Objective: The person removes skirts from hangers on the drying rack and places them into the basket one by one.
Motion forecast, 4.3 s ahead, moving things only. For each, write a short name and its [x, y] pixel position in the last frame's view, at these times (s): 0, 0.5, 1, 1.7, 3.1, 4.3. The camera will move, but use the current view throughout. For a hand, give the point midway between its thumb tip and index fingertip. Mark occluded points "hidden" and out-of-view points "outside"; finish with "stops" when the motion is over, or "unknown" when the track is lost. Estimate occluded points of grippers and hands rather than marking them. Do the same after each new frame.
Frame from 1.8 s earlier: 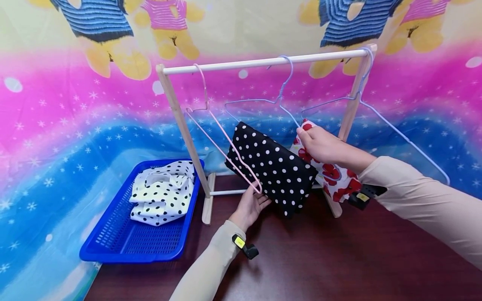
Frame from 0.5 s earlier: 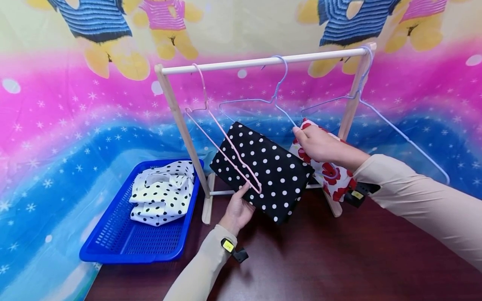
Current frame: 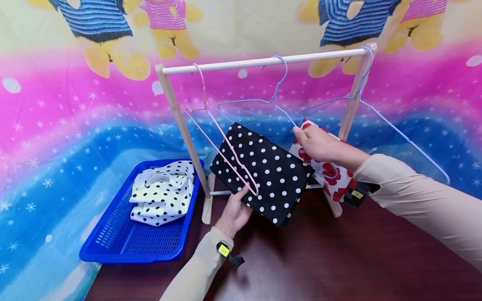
black polka-dot skirt: [261, 172] [260, 174] [259, 175] [255, 177] [250, 181] [244, 185]
left hand: [251, 181] [249, 182] [248, 183] [245, 188] [239, 194] [230, 200]

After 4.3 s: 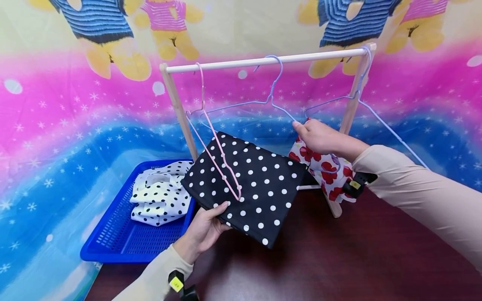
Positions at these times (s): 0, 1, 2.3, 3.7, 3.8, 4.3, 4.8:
black polka-dot skirt: [244, 186] [240, 189] [239, 194] [233, 193] stops
left hand: [230, 200] [223, 208] [221, 217] [207, 217] [207, 218] [206, 219] [202, 219]

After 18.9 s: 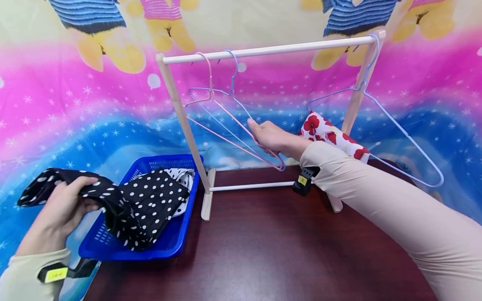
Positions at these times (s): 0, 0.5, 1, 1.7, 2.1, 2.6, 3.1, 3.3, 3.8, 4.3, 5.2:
black polka-dot skirt: hidden [143, 192] [156, 189] [157, 189] [157, 191] [158, 192] [155, 194] [155, 197] [153, 191] [155, 201] [158, 205]
blue wire hanger: [233, 119] [232, 119] [231, 119] [231, 119] [229, 120] [225, 121] [222, 122] [221, 122] [217, 124] [214, 125] [208, 125]
pink wire hanger: [224, 126] [224, 126] [224, 126] [224, 126] [224, 126] [221, 129] [219, 131] [219, 131] [216, 133] [214, 134] [208, 136]
right hand: [256, 132] [255, 132] [254, 133] [254, 133] [253, 134] [248, 134] [242, 136] [242, 136] [237, 136] [232, 136] [222, 136]

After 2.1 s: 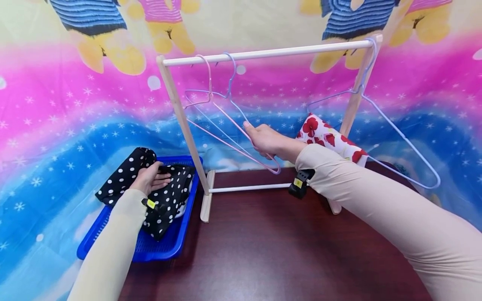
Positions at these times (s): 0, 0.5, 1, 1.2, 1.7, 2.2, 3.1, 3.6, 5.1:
black polka-dot skirt: [157, 192] [157, 193] [155, 195] [155, 198] [152, 192] [154, 202] [157, 206] stops
blue wire hanger: [229, 121] [225, 123] [221, 124] [221, 124] [217, 126] [214, 127] [207, 127] [206, 128] [198, 132]
pink wire hanger: [222, 129] [221, 130] [219, 132] [219, 132] [216, 134] [213, 135] [208, 137] [205, 140] [197, 143]
left hand: [162, 166] [161, 166] [168, 174] [170, 181] [173, 195] [177, 197] stops
right hand: [252, 135] [247, 136] [242, 137] [241, 137] [237, 138] [232, 138] [221, 137] [218, 139] [207, 143]

